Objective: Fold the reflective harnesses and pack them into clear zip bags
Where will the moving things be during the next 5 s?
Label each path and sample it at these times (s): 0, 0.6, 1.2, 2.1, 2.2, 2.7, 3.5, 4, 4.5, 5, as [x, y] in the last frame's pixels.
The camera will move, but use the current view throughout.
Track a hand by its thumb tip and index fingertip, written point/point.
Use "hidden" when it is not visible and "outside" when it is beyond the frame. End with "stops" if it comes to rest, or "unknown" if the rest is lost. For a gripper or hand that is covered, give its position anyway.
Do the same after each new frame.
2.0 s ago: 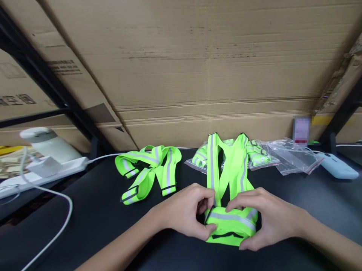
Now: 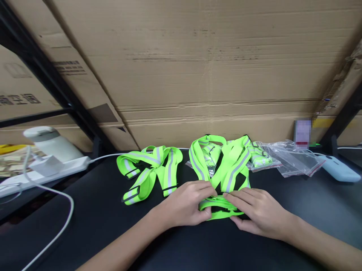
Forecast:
neon green reflective harness: [223, 184] [225, 183] [229, 178] [231, 186] [230, 186] [231, 189] [232, 190] [232, 191] [232, 188] [232, 184]
left hand: [206, 206]/[215, 201] [215, 205]/[222, 197] [223, 201]/[223, 189] [225, 196]/[222, 198] [224, 193]/[222, 199] [227, 196]/[225, 202] [229, 197]/[231, 197] [228, 191]/[230, 192] [226, 196]/[225, 189] [222, 206]/[225, 190]
right hand: [234, 216]/[225, 198] [241, 201]/[232, 189] [239, 193]/[236, 187] [239, 202]/[229, 195] [240, 202]/[232, 197] [242, 204]/[240, 199] [240, 203]/[244, 209] [240, 192]/[238, 193] [238, 206]/[233, 194] [240, 217]/[235, 198]

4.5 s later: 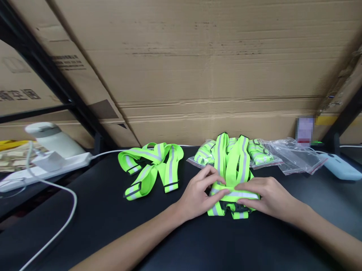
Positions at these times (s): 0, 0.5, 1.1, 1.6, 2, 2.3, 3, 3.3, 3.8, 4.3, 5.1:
neon green reflective harness: [232, 185] [232, 181] [233, 179] [233, 188] [234, 188] [232, 186] [234, 190] [236, 192] [235, 196] [232, 193] [236, 200]
left hand: [227, 193]/[226, 186] [222, 202]/[226, 187] [227, 193]/[227, 191] [228, 193]/[223, 200] [226, 187]/[225, 179] [223, 184]/[226, 182] [229, 207]/[231, 190] [229, 208]/[229, 192] [225, 194]/[225, 187] [222, 186]/[225, 181] [223, 191]/[226, 190]
right hand: [239, 202]/[233, 191] [240, 214]/[236, 195] [240, 197]/[239, 197] [240, 192]/[248, 196] [239, 189]/[244, 184] [240, 198]/[241, 189] [244, 196]/[245, 196] [244, 196]/[245, 200] [241, 187]/[241, 187] [242, 197]/[239, 187] [239, 176]/[239, 182]

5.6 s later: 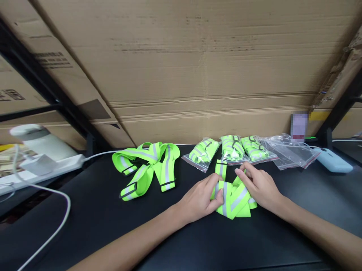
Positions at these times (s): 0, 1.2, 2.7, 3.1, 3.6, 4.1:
neon green reflective harness: [233, 198] [231, 195] [221, 227] [219, 228] [223, 223] [221, 221]
left hand: [221, 190]/[223, 186] [221, 181]/[219, 185] [231, 187]/[234, 174] [230, 186]/[230, 183] [224, 179]/[224, 178] [228, 181]/[228, 179]
right hand: [236, 170]/[243, 178] [230, 206]/[231, 182] [240, 241]/[214, 212] [233, 256]/[211, 211] [235, 240]/[215, 210] [223, 212]/[218, 208]

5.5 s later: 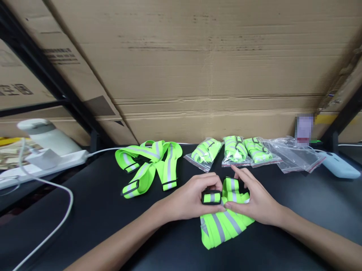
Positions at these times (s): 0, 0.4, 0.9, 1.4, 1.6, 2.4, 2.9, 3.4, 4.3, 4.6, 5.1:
neon green reflective harness: [226, 218] [225, 218] [230, 211] [228, 201] [228, 193] [234, 180] [236, 179] [235, 181] [255, 207] [255, 205] [237, 179]
clear zip bag: [293, 155] [293, 155] [293, 155] [293, 155] [293, 155] [293, 155] [293, 155] [288, 155] [243, 163] [231, 161] [231, 161]
left hand: [226, 209]/[217, 197] [226, 209]/[221, 203] [224, 234]/[225, 211] [223, 211]/[224, 202] [221, 202]/[225, 192] [222, 186]/[236, 174] [230, 190]/[236, 175] [227, 190]/[235, 178] [239, 214]/[255, 211] [239, 212]/[252, 209] [231, 194]/[226, 169]
right hand: [227, 203]/[229, 168] [229, 204]/[232, 195] [231, 197]/[234, 192] [228, 210]/[227, 190] [233, 204]/[227, 184] [238, 187]/[234, 169] [243, 184]/[239, 172] [286, 157]/[289, 158] [252, 160]/[249, 162] [250, 165]/[249, 158] [242, 201]/[236, 164]

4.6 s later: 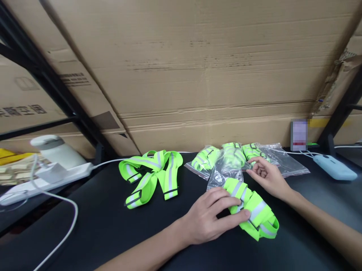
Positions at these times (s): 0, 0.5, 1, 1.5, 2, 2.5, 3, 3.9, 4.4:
neon green reflective harness: [252, 209] [235, 185] [239, 189] [252, 169] [252, 171] [248, 185] [245, 185] [244, 206] [245, 192]
clear zip bag: [227, 170] [227, 170] [227, 170] [228, 172] [228, 170] [227, 174] [226, 173] [224, 158] [208, 155]
left hand: [237, 217]/[248, 213] [229, 199]/[223, 175] [230, 195]/[232, 177] [219, 192]/[222, 188] [221, 188]/[226, 186] [221, 196]/[223, 192] [220, 196]/[228, 198] [215, 182]/[222, 181] [217, 185]/[225, 182]
right hand: [248, 171]/[247, 163] [241, 207]/[234, 170] [238, 204]/[234, 182] [249, 175]/[247, 164] [250, 176]/[246, 167] [244, 189]/[240, 178] [242, 191]/[239, 181] [241, 213]/[234, 204] [239, 194]/[235, 188]

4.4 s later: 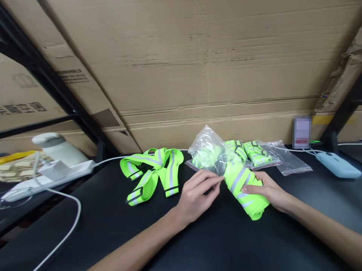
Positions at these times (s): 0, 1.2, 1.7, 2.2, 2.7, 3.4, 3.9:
neon green reflective harness: [247, 190] [244, 195] [249, 197] [245, 193] [243, 191] [240, 189] [239, 183]
clear zip bag: [209, 152] [215, 151] [224, 145] [216, 152] [216, 157] [218, 160] [224, 154]
left hand: [218, 183]/[225, 179] [216, 183]/[224, 184] [213, 180]/[223, 174] [218, 183]/[226, 174] [223, 190]/[227, 171] [226, 194]/[240, 185] [226, 189]/[224, 182]
right hand: [240, 192]/[236, 186] [241, 199]/[234, 188] [249, 195]/[236, 184] [243, 191]/[236, 184] [240, 196]/[235, 179] [235, 189]/[235, 170] [236, 195]/[236, 174]

